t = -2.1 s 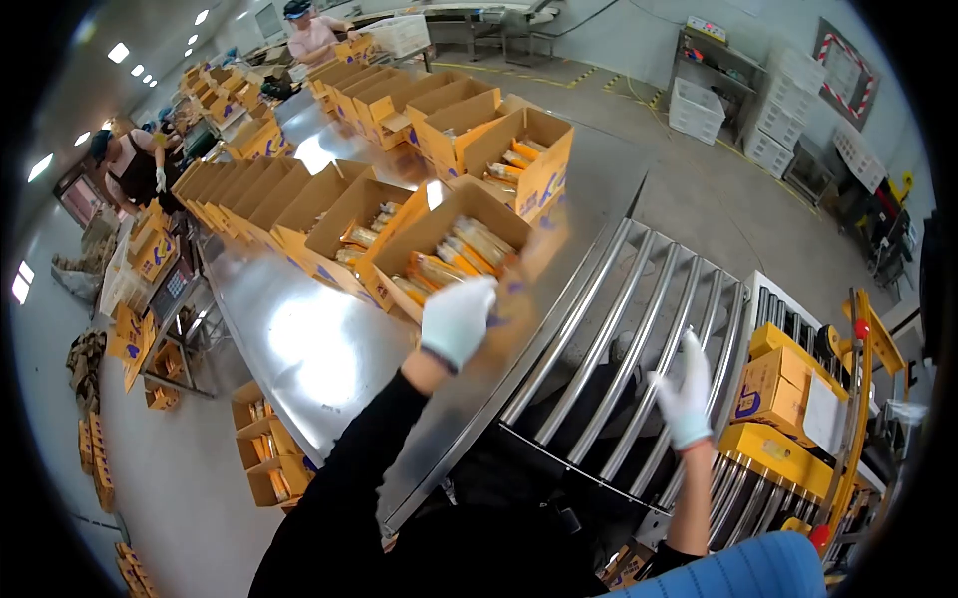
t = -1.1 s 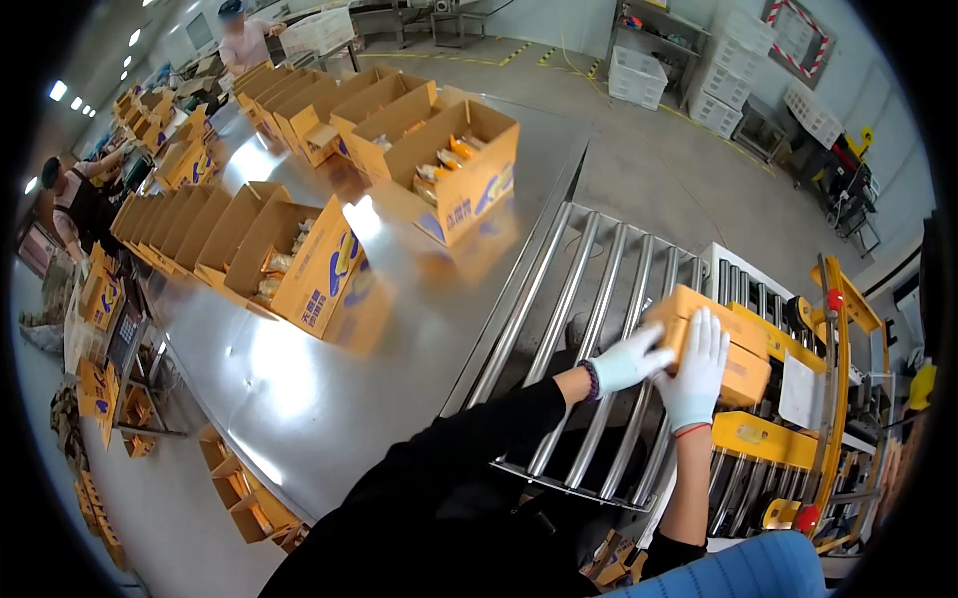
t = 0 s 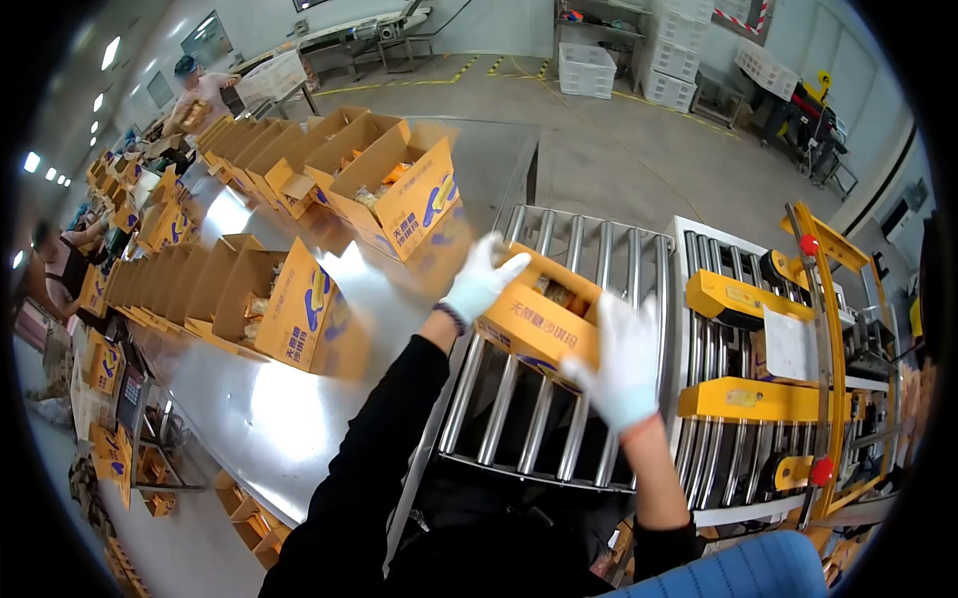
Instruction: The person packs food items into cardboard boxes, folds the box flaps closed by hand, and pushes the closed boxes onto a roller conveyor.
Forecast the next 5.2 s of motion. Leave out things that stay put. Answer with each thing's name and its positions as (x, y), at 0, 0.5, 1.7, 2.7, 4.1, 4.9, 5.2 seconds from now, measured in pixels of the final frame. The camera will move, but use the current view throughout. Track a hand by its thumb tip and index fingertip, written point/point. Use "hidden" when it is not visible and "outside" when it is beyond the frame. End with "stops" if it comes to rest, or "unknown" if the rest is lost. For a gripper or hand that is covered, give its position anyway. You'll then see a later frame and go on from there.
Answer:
orange cardboard snack box: (546, 314) (707, 319) hidden hidden hidden hidden hidden
orange cardboard snack box: (392, 187) (392, 187) (691, 329) hidden hidden hidden hidden
orange cardboard snack box: (277, 303) (277, 303) (277, 303) (521, 321) hidden hidden hidden
orange cardboard snack box: (219, 287) (219, 287) (219, 287) (219, 287) (415, 320) (680, 304) (697, 332)
orange cardboard snack box: (349, 158) (349, 158) (349, 158) (349, 158) (349, 158) (349, 158) (408, 191)
left hand: (527, 255)/(507, 240) (515, 236)/(507, 219) (645, 352)/(633, 312) (481, 293)/(462, 278) (429, 288)/(423, 284) (463, 194)/(447, 185) (417, 240)/(405, 245)
right hand: (580, 359)/(613, 293) (664, 338)/(688, 291) (654, 343)/(677, 291) (524, 377)/(533, 307) (448, 344)/(464, 293) (677, 331)/(686, 293) (591, 337)/(623, 286)

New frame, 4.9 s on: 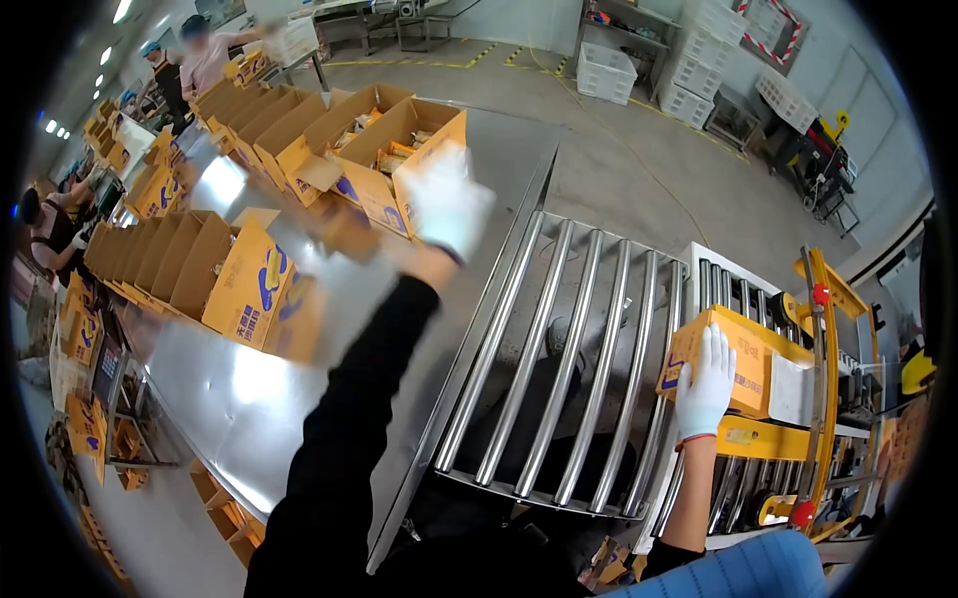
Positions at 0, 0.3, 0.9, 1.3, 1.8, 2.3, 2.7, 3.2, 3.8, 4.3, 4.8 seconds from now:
orange cardboard snack box: (721, 362) (762, 419) (762, 419) hidden hidden hidden hidden hidden hidden hidden hidden
orange cardboard snack box: (404, 161) (438, 192) (498, 369) (669, 358) (696, 375) (777, 486) (777, 486) hidden hidden hidden hidden
orange cardboard snack box: (239, 284) (239, 284) (239, 284) (239, 284) (231, 286) (443, 385) (493, 365) (517, 361) (747, 369) (773, 391) hidden
orange cardboard snack box: (356, 138) (356, 138) (356, 138) (356, 138) (356, 138) (356, 138) (356, 138) (356, 138) (441, 186) (547, 314) (587, 333)
left hand: (487, 195)/(471, 183) (431, 241)/(417, 244) (479, 310)/(463, 288) (636, 362)/(613, 317) (239, 303)/(229, 298) (321, 340)/(331, 330) (433, 366)/(430, 320) (470, 309)/(462, 283) (457, 189)/(442, 179) (503, 282)/(507, 275) (547, 270)/(534, 264)
right hand: (689, 366)/(705, 330) (607, 367)/(647, 319) (540, 410)/(573, 342) (640, 379)/(684, 320) (671, 393)/(708, 348) (505, 480)/(525, 411) (496, 435)/(488, 394) (533, 434)/(566, 367) (691, 375)/(718, 339) (543, 389)/(561, 339) (575, 391)/(611, 330)

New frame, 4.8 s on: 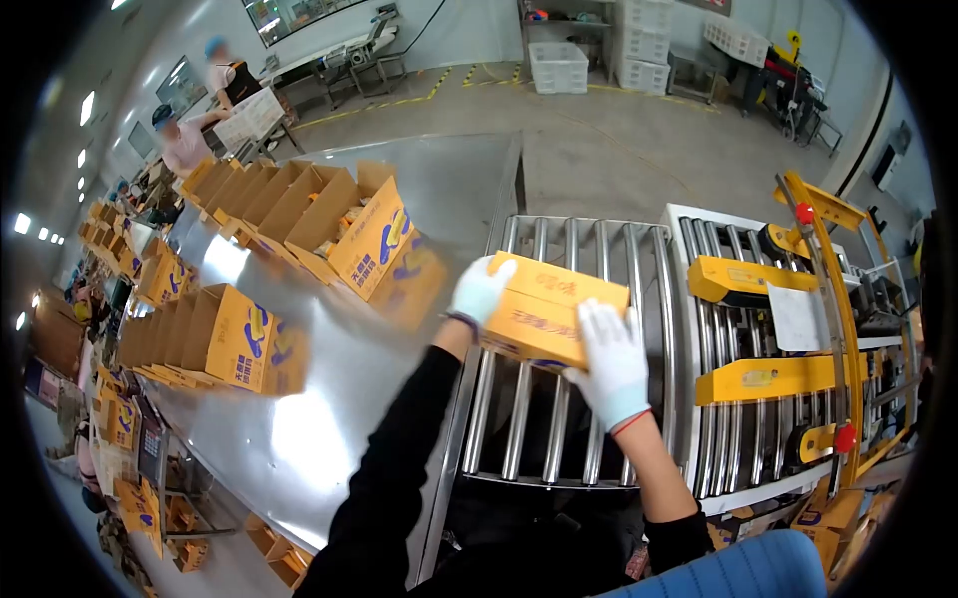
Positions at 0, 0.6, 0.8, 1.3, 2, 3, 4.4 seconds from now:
orange cardboard snack box: (554, 311) (751, 320) (764, 344) (764, 344) hidden hidden hidden
orange cardboard snack box: (356, 232) (370, 238) (402, 243) (509, 331) (709, 311) hidden hidden
closed orange cardboard box: hidden hidden hidden hidden hidden (397, 558) (366, 580)
left hand: (520, 267)/(511, 265) (365, 229)/(347, 229) (417, 286)/(399, 292) (490, 314)/(480, 315) (642, 361)/(641, 338) (432, 570)/(421, 569) (372, 594)/(360, 586)
right hand: (572, 371)/(587, 305) (697, 336)/(704, 298) (602, 368)/(628, 321) (537, 363)/(535, 314) (657, 323)/(657, 279) (572, 454)/(570, 438) (529, 470)/(519, 458)

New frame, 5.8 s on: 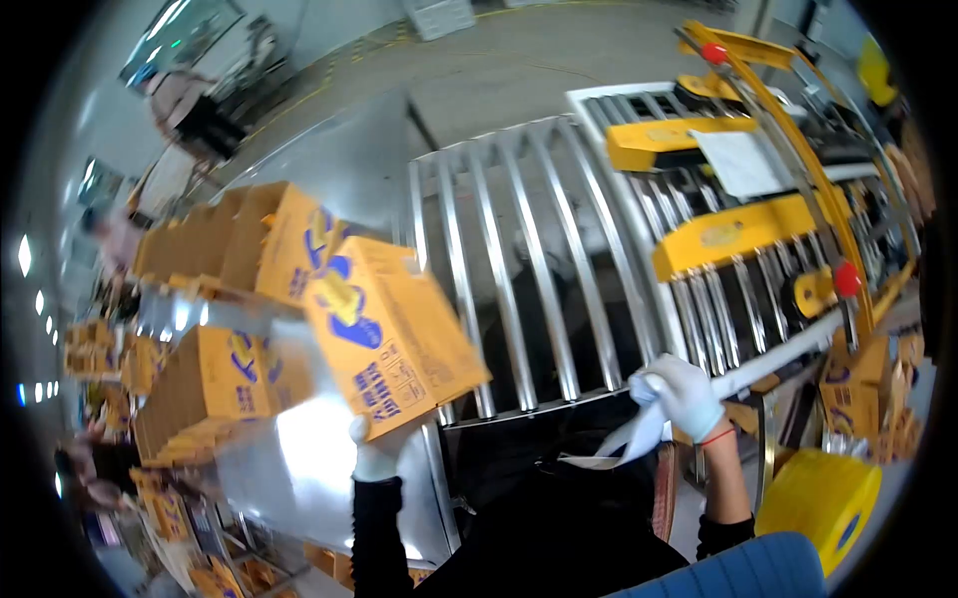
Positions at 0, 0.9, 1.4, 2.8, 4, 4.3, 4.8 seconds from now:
closed orange cardboard box: (392, 336) (719, 175) (719, 175) hidden hidden hidden hidden
orange cardboard snack box: (284, 244) (284, 244) (317, 253) (689, 173) hidden hidden hidden
orange cardboard snack box: (225, 374) (225, 374) (225, 374) (249, 352) (587, 192) (659, 174) hidden
orange cardboard snack box: (237, 239) (237, 239) (237, 239) (237, 239) (237, 239) (237, 239) (362, 304)
left hand: (365, 416)/(388, 365) (577, 228)/(566, 162) (317, 315)/(309, 316) (250, 367)/(241, 364) (535, 229)/(518, 205) (297, 294)/(265, 281) (344, 356)/(338, 346)
right hand: (651, 388)/(643, 384) (695, 475)/(695, 472) (560, 382)/(571, 313) (585, 236)/(580, 198) (545, 242)/(541, 167) (618, 193)/(611, 155) (459, 326)/(425, 267)

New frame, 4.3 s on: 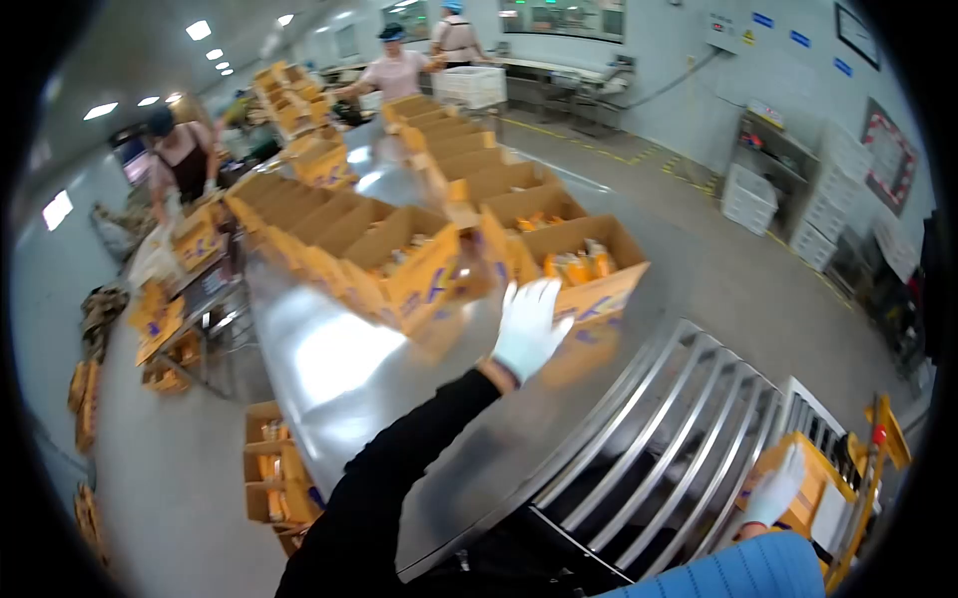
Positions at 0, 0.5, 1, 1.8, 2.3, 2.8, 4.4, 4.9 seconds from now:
orange cardboard snack box: (581, 272) (631, 398) (639, 401) (669, 406) (659, 399) (647, 405) (785, 492) hidden
orange cardboard snack box: (531, 224) (531, 224) (531, 224) (531, 224) (531, 224) (531, 224) (531, 224) (658, 408)
left hand: (574, 325)/(568, 289) (576, 409)/(578, 398) (632, 386)/(612, 351) (676, 377)/(666, 355) (651, 355)/(647, 340) (656, 358)/(652, 344) (653, 326)/(654, 290) (676, 311)/(668, 284)
right hand: (768, 474)/(787, 449) (644, 467)/(679, 418) (652, 466)/(690, 413) (673, 468)/(714, 420) (675, 464)/(713, 429) (807, 542)/(806, 551) (803, 563)/(796, 571) (650, 474)/(692, 433)

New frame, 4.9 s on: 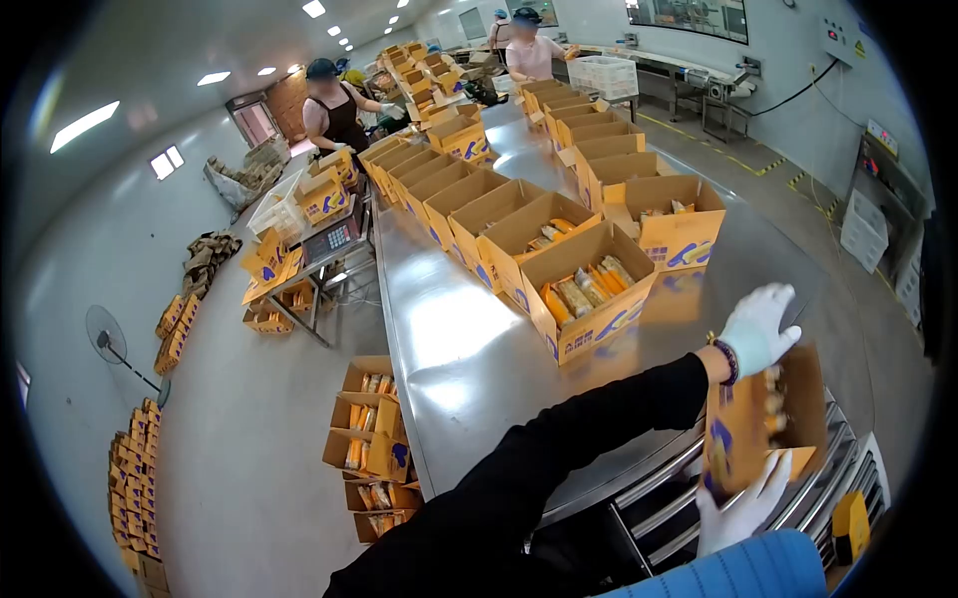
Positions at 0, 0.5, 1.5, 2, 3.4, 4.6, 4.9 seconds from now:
orange cardboard snack box: (763, 419) (781, 442) (837, 542) hidden hidden hidden hidden
orange cardboard snack box: (588, 289) (588, 289) (588, 289) (722, 433) hidden hidden hidden
orange cardboard snack box: (666, 221) (666, 221) (666, 221) (666, 221) (727, 268) (837, 538) hidden
orange cardboard snack box: (536, 242) (536, 242) (536, 242) (536, 242) (536, 242) (536, 242) (622, 367)
left hand: (791, 331)/(788, 302) (812, 391)/(799, 375) (768, 509)/(787, 478) (681, 444)/(677, 432) (725, 296)/(709, 290) (764, 503)/(786, 463) (676, 438)/(681, 431)
right hand: (729, 494)/(778, 460) (770, 470)/(822, 441) (805, 541)/(846, 512) (698, 502)/(724, 464) (800, 532)/(820, 504) (806, 526)/(841, 498) (722, 509)/(781, 464)

